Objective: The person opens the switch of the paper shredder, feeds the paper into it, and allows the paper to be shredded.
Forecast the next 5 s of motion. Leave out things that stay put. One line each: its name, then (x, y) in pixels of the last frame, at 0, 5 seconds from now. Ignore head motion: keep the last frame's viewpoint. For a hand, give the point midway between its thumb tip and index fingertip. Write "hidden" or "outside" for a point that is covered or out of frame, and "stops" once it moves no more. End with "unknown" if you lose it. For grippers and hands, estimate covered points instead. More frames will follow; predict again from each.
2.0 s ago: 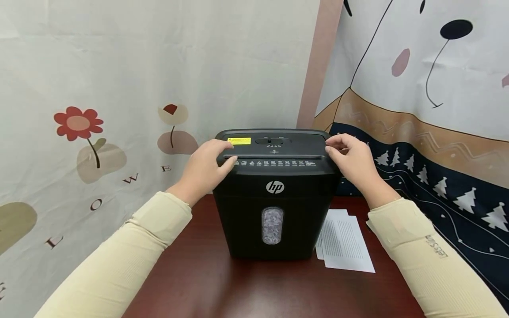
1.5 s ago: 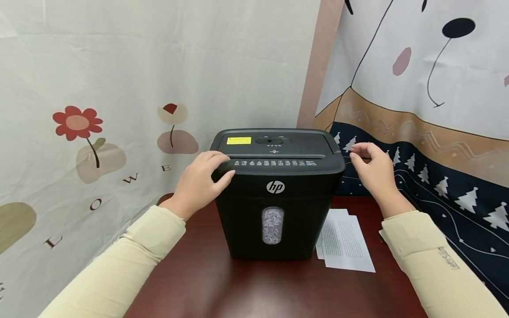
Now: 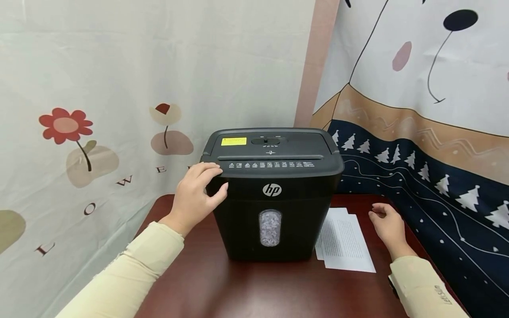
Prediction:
right hand: (367, 210) (367, 253)

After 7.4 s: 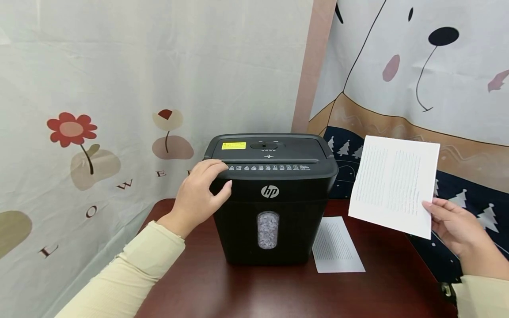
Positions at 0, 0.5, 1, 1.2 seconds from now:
left hand: (221, 176) (224, 169) (236, 149) (243, 143)

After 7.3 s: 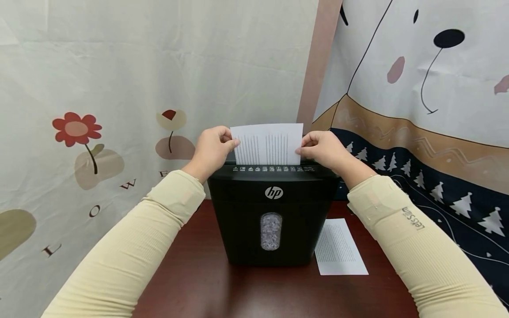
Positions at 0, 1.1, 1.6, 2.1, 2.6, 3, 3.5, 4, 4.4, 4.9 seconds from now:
printed white paper sheet: (267, 146) (267, 162) hidden hidden hidden hidden hidden hidden hidden hidden
left hand: (229, 143) (230, 153) (231, 156) (231, 158) (227, 164) (223, 171) (220, 181) (219, 185) stops
right hand: (293, 151) (291, 157) (294, 159) (297, 157) (305, 155) (318, 158) (336, 171) (352, 188) (355, 205) (356, 214)

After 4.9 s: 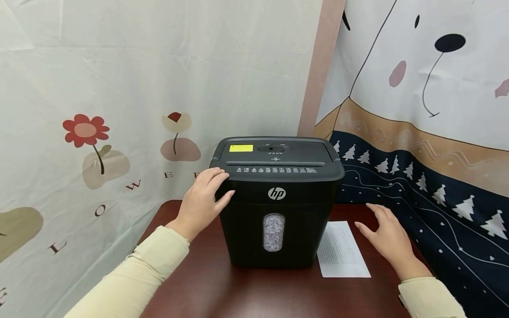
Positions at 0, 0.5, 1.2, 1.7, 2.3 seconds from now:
right hand: (358, 216) (356, 223) (353, 228) (356, 238) (359, 254)

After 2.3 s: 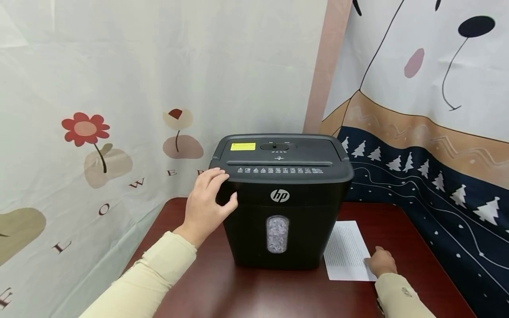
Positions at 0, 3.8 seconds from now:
printed white paper sheet: (348, 251) (365, 249)
right hand: (369, 257) (379, 260)

